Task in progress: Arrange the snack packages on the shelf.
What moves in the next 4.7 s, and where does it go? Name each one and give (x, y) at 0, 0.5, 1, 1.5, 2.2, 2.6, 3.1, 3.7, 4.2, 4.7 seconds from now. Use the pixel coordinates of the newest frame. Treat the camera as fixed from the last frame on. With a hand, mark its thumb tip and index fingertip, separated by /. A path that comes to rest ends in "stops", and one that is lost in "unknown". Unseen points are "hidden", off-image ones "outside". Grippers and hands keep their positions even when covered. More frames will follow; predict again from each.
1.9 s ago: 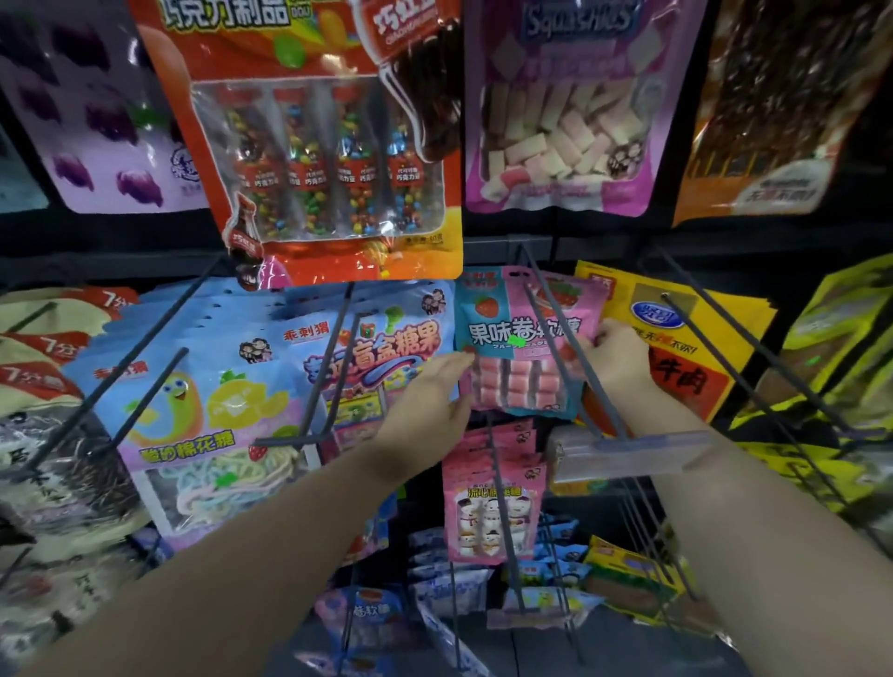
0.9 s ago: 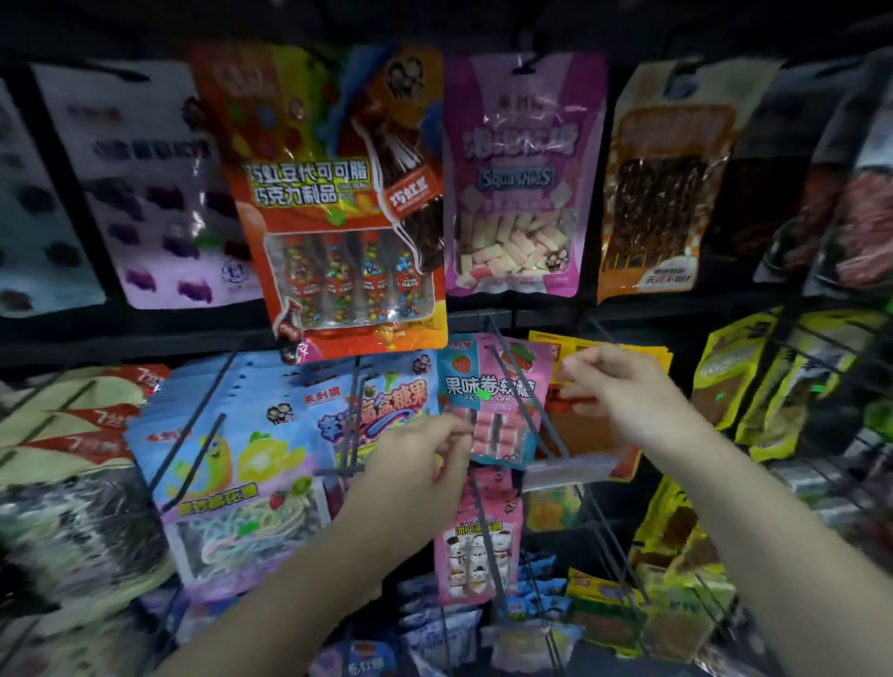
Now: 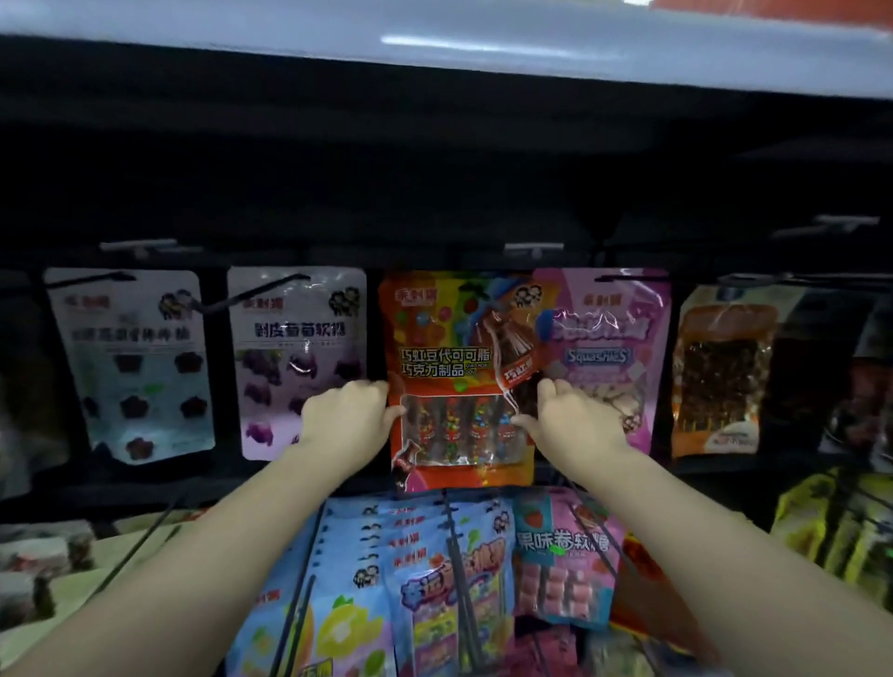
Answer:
orange chocolate bean candy bag: (462, 380) (461, 384) (456, 379) (450, 380) (497, 399) stops
left hand: (406, 400)/(378, 392) (409, 435)/(383, 433) (406, 441)/(383, 450) (391, 464)/(366, 478) outside/(650, 660) outside unknown
right hand: (513, 410)/(545, 394) (508, 445)/(545, 414) (514, 444)/(541, 411) (552, 484)/(549, 422) (719, 610)/(731, 572) outside unknown

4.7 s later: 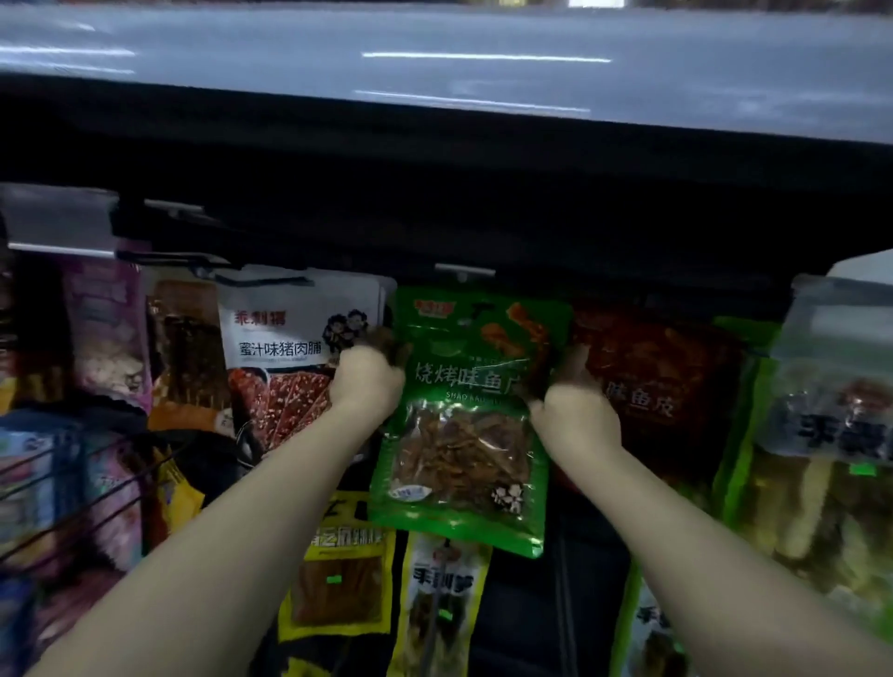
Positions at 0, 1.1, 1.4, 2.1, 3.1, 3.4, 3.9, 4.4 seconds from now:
white and black pork jerky bag: (297, 363) (297, 363) (309, 376) (355, 364) (354, 361) (330, 356) (338, 376) (338, 376)
left hand: (401, 354)/(386, 359) (376, 458)/(349, 474) (248, 400)/(225, 424) (281, 357)/(287, 356) (293, 398)/(285, 406) (315, 393)/(295, 407) (570, 489)/(543, 478) (760, 508)/(712, 488)
right hand: (530, 390)/(565, 375) (471, 466)/(505, 481) (336, 423)/(370, 426) (390, 388)/(395, 389) (375, 416)/(391, 419) (358, 417)/(379, 426) (615, 481)/(629, 471) outside

